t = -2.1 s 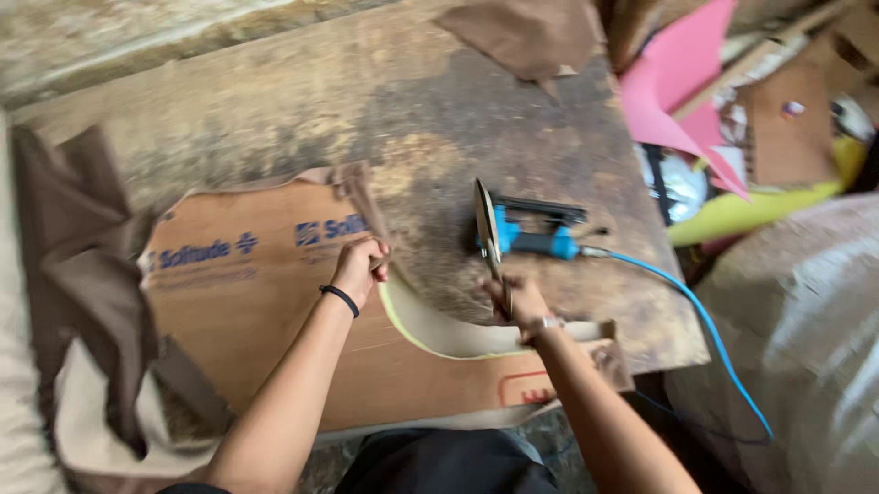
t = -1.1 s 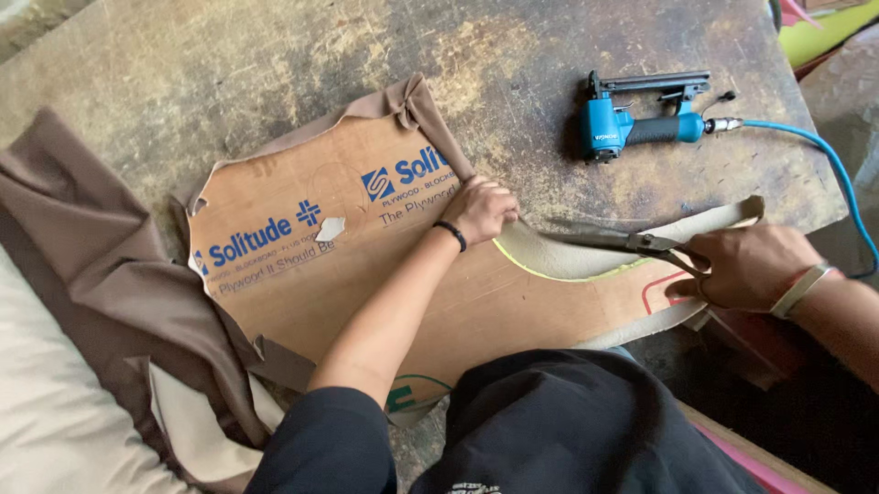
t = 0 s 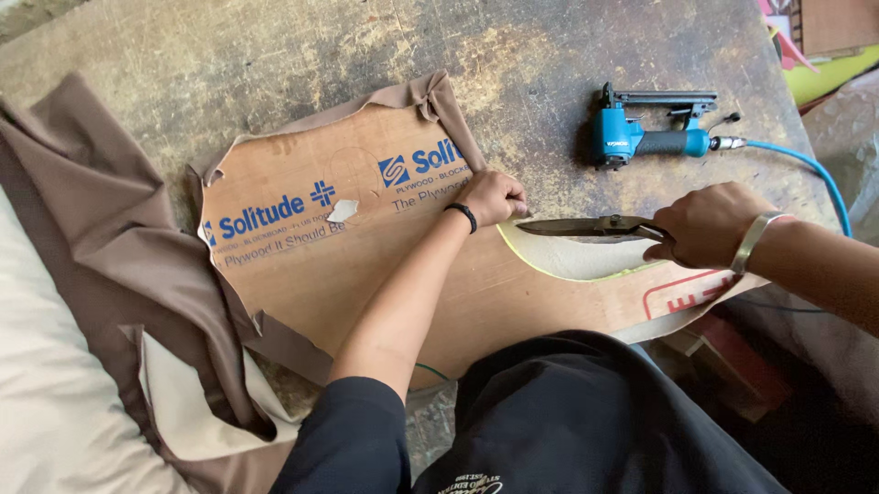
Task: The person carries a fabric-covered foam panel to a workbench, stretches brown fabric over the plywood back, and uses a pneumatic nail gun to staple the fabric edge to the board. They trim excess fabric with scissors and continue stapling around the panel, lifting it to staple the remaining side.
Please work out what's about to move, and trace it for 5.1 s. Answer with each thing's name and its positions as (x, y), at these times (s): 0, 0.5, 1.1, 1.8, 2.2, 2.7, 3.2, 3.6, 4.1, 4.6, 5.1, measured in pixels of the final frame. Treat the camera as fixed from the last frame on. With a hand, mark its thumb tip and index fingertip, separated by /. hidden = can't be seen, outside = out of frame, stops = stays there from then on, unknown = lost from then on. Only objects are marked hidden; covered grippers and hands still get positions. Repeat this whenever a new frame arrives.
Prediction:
large metal scissors: (614, 226) (632, 229) (619, 213) (683, 220) (648, 219) (655, 221) (714, 222) (682, 223) (687, 233) (739, 240) (713, 226)
left hand: (525, 207)/(524, 206) (529, 243)/(527, 233) (537, 235)/(535, 227) (554, 244)/(547, 245) (562, 243)/(556, 244) (561, 239)/(555, 240) (593, 259)/(582, 259) (584, 254)/(582, 256) (589, 255)/(584, 256) (600, 268)/(590, 260) (587, 255)/(586, 259)
right hand: (649, 258)/(678, 239) (676, 264)/(690, 228) (663, 236)/(677, 209) (740, 250)/(758, 219) (704, 246)/(708, 209) (716, 228)/(727, 207) (781, 244)/(790, 210) (749, 221)/(755, 213) (750, 240)/(764, 225) (787, 279)/(812, 271) (785, 248)/(786, 222)

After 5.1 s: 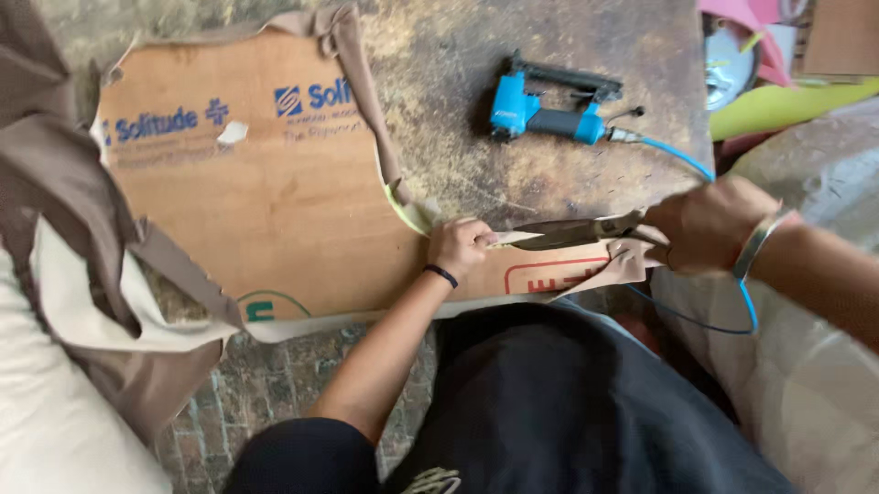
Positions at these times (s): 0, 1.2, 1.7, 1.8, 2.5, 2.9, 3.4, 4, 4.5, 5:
large metal scissors: (607, 228) (597, 206) (549, 169) stops
blue pneumatic staple gun: (549, 106) (549, 106) (549, 106) (549, 106) (549, 106) (549, 106) (549, 106) (549, 106) (549, 106) (595, 65)
left hand: (491, 235)/(488, 239) (501, 229)/(489, 233) (553, 235)/(542, 232) (568, 230)/(561, 230) (607, 226)/(605, 229) (607, 233)/(609, 238) (607, 206)/(606, 209) (607, 236)/(611, 237) (616, 256)/(618, 232) (620, 260)/(627, 226)
right hand: (652, 259)/(665, 235) (646, 224)/(668, 206) (577, 184)/(566, 162) (592, 182)/(586, 154) (613, 234)/(602, 238) (615, 251)/(606, 246) (617, 220)/(609, 217) (628, 233)/(634, 208) (557, 148)/(566, 105) (594, 101)/(595, 72)

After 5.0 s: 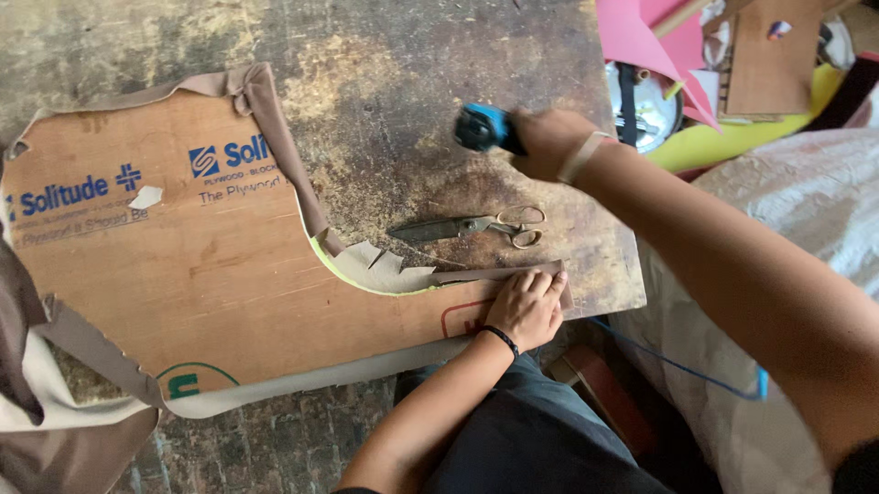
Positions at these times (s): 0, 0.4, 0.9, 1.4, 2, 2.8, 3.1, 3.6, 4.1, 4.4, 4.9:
blue pneumatic staple gun: (505, 132) (614, 298) (603, 296) (600, 246) (429, 153) (429, 167) (429, 167) (432, 130) (384, 234) (405, 235) (452, 150)
fabric-covered plywood panel: (218, 246) (218, 246) (218, 246) (215, 244) (242, 237) (224, 248) (216, 243) (201, 235) (193, 240) stops
left hand: (557, 308)/(561, 273) (564, 307)/(565, 278) (564, 307)/(558, 295) (537, 287)/(548, 263) (370, 262)/(367, 252) (350, 304)/(347, 303) (345, 303)/(356, 294) (342, 287)/(354, 278) (344, 283)/(353, 279) (348, 284)/(353, 281) (412, 280)/(393, 264)
right hand: (514, 160)/(514, 133) (598, 304)/(610, 319) (587, 299)/(597, 314) (579, 246)/(586, 247) (439, 188)/(428, 165) (380, 313)/(380, 306) (415, 253)/(421, 224) (454, 160)/(473, 142) (409, 249)/(415, 228) (419, 256)/(418, 226) (433, 179)/(424, 137)

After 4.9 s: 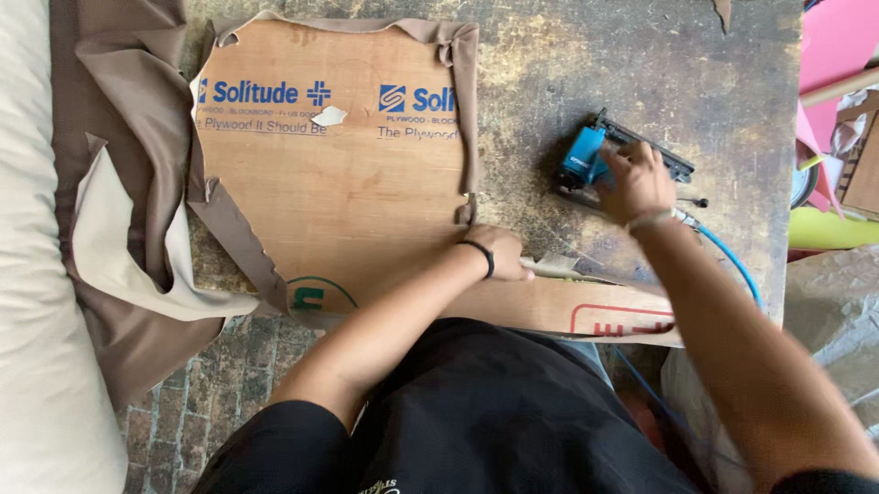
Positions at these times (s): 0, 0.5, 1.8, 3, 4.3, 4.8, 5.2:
blue pneumatic staple gun: (618, 165) (612, 172) (602, 150) (624, 134) (633, 153) (680, 270) (609, 337)
left hand: (529, 277)/(508, 256) (516, 255)/(511, 260) (494, 277)/(495, 280) (532, 279)/(509, 252) (543, 325)/(541, 286) (556, 339)/(559, 302) (563, 339)/(566, 311)
right hand: (592, 186)/(597, 145) (529, 267)/(533, 263) (602, 183)/(600, 150) (608, 161)/(603, 113) (611, 199)/(634, 147) (649, 294)/(670, 277) (593, 345)/(605, 360)

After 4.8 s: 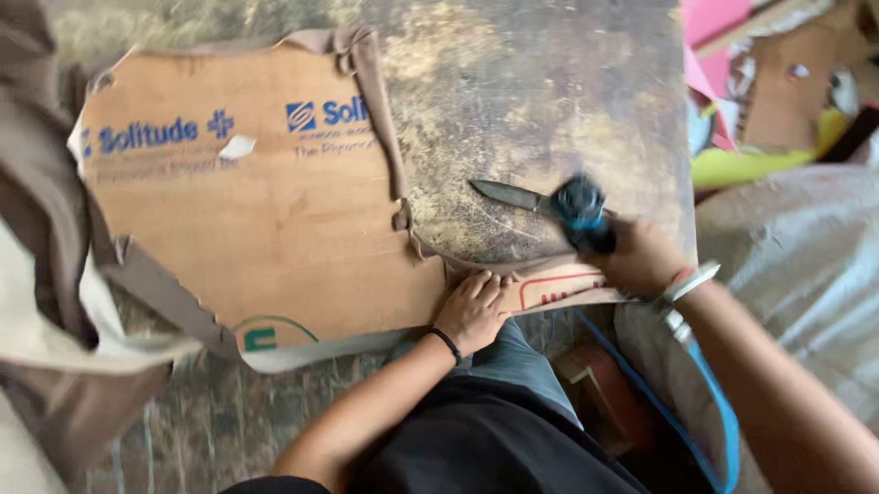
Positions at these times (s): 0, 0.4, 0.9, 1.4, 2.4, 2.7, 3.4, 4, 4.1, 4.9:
blue pneumatic staple gun: (604, 233) (549, 307) (533, 311) (537, 255) (525, 147) (525, 147) (525, 147) (530, 132) (496, 174) (478, 180)
left hand: (509, 315)/(507, 280) (515, 313)/(514, 287) (514, 311)/(508, 291) (463, 280)/(465, 273) (411, 215)/(402, 237) (411, 223)/(405, 241) (404, 224)/(395, 246) (397, 215)/(395, 239) stops
right hand: (583, 258)/(599, 239) (541, 315)/(554, 326) (530, 322)/(544, 332) (527, 275)/(533, 236) (398, 255)/(412, 220) (404, 267)/(410, 226) (484, 198)/(495, 173) (520, 166)/(543, 146) (511, 204)/(521, 175) (476, 201)/(483, 170)

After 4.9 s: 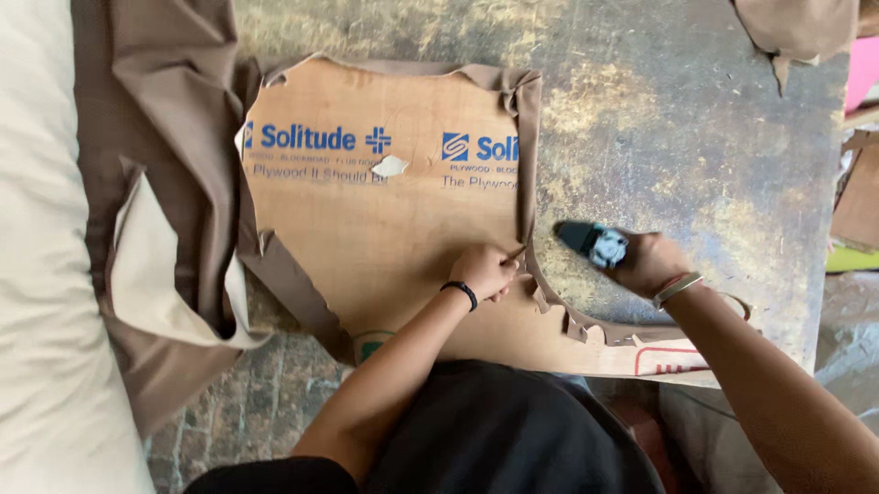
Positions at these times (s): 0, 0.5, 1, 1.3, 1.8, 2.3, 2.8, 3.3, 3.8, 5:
blue pneumatic staple gun: (607, 248) (679, 184) (669, 186) stops
fabric-covered plywood panel: (435, 229) (435, 229) (416, 236) (418, 236) (417, 233) (422, 232) (425, 236) (425, 236) (425, 236) (427, 213)
left hand: (517, 263)/(507, 284) (492, 246)/(490, 250) (516, 186)/(498, 184) (507, 186)/(499, 199) (515, 214)/(499, 229) (494, 209)/(483, 227) (461, 198)/(462, 203) (580, 303)/(583, 297) (565, 297)/(567, 295) (325, 267)/(307, 265)
right hand: (595, 266)/(605, 234) (642, 210)/(657, 161) (631, 215)/(643, 171) (632, 219)/(640, 175) (635, 215)/(641, 173) (634, 210)/(641, 164) (817, 302)/(783, 253) (729, 477)/(709, 449) (688, 363)/(674, 353) (506, 256)/(531, 250)

